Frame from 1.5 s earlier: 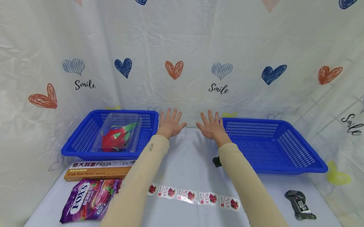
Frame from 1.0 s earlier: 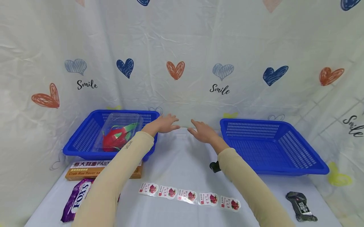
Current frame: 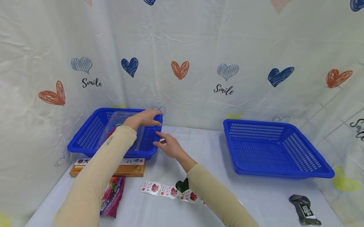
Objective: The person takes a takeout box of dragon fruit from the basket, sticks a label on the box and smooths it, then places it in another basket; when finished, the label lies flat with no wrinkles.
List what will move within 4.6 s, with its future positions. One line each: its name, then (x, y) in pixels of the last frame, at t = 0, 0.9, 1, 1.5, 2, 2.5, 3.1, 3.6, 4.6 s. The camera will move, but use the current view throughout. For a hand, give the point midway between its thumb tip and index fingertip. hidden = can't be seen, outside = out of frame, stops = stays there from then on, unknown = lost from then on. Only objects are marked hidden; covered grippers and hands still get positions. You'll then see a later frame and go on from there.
clear plastic takeout box with dragon fruit: (122, 132) (124, 133) (123, 133) (123, 133) (123, 132) (131, 133) (134, 133) stops
left hand: (166, 120) (140, 117) (134, 118) (119, 125) (118, 128) (127, 128) (129, 129) (130, 127) (130, 125)

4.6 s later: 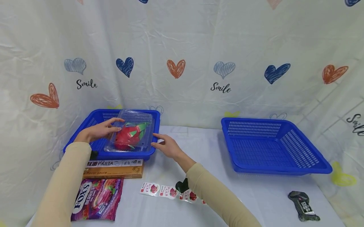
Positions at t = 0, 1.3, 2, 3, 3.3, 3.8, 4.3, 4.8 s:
clear plastic takeout box with dragon fruit: (131, 133) (133, 128) (136, 121) (158, 120) (166, 123) (175, 130) (184, 142) (189, 150)
left hand: (127, 125) (128, 118) (131, 109) (152, 110) (161, 114) (169, 121) (180, 133) (185, 141)
right hand: (156, 139) (163, 135) (176, 121) (179, 113) (186, 115) (196, 122) (205, 133) (209, 139)

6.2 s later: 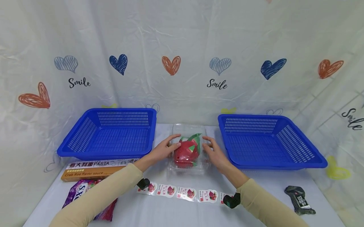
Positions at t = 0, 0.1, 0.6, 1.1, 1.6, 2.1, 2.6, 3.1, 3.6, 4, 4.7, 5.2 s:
left hand: (185, 140) (185, 140) (185, 139) (185, 139) (184, 139) (184, 136) (173, 149) (189, 183) (220, 196) stops
right hand: (208, 141) (208, 140) (208, 140) (208, 140) (208, 140) (209, 139) (214, 144) (224, 168) (241, 187) (241, 195) (240, 201) (240, 203)

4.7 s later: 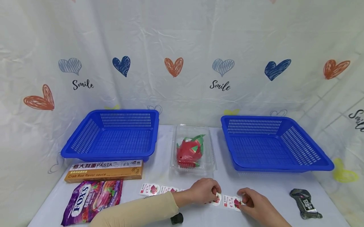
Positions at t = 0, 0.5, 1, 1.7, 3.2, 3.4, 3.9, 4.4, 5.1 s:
white dragon fruit label sticker: (233, 202) (232, 204) (232, 204) (233, 204) (234, 206) (233, 211) (228, 210) (225, 187) (209, 147)
left hand: (223, 199) (223, 199) (223, 199) (223, 199) (231, 199) (235, 200) (233, 203) (229, 182) (212, 145)
right hand: (244, 204) (244, 206) (245, 206) (244, 202) (245, 197) (243, 200) (240, 197) (244, 166) (224, 150)

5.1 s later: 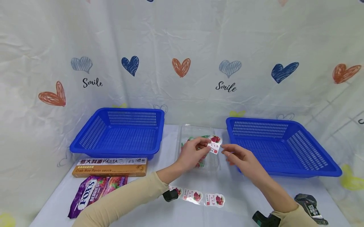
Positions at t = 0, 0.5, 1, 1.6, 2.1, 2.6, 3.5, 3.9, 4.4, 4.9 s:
white dragon fruit label sticker: (214, 144) (212, 144) (206, 140) (203, 138) (201, 138) (199, 138) stops
left hand: (216, 146) (217, 146) (209, 139) (206, 138) (204, 137) (202, 137) stops
right hand: (228, 150) (219, 144) (213, 139) (210, 138) (208, 137) (206, 138) (205, 140) stops

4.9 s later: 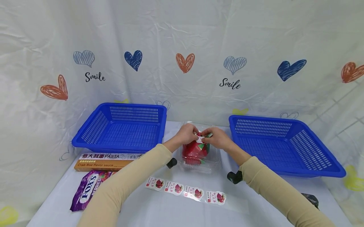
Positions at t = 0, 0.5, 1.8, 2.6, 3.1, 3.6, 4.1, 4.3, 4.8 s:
left hand: (203, 136) (206, 137) (205, 139) (205, 138) (205, 140) (205, 138) (205, 139) (205, 139) (199, 144)
right hand: (206, 138) (206, 137) (209, 142) (210, 140) (210, 143) (212, 141) (218, 141) stops

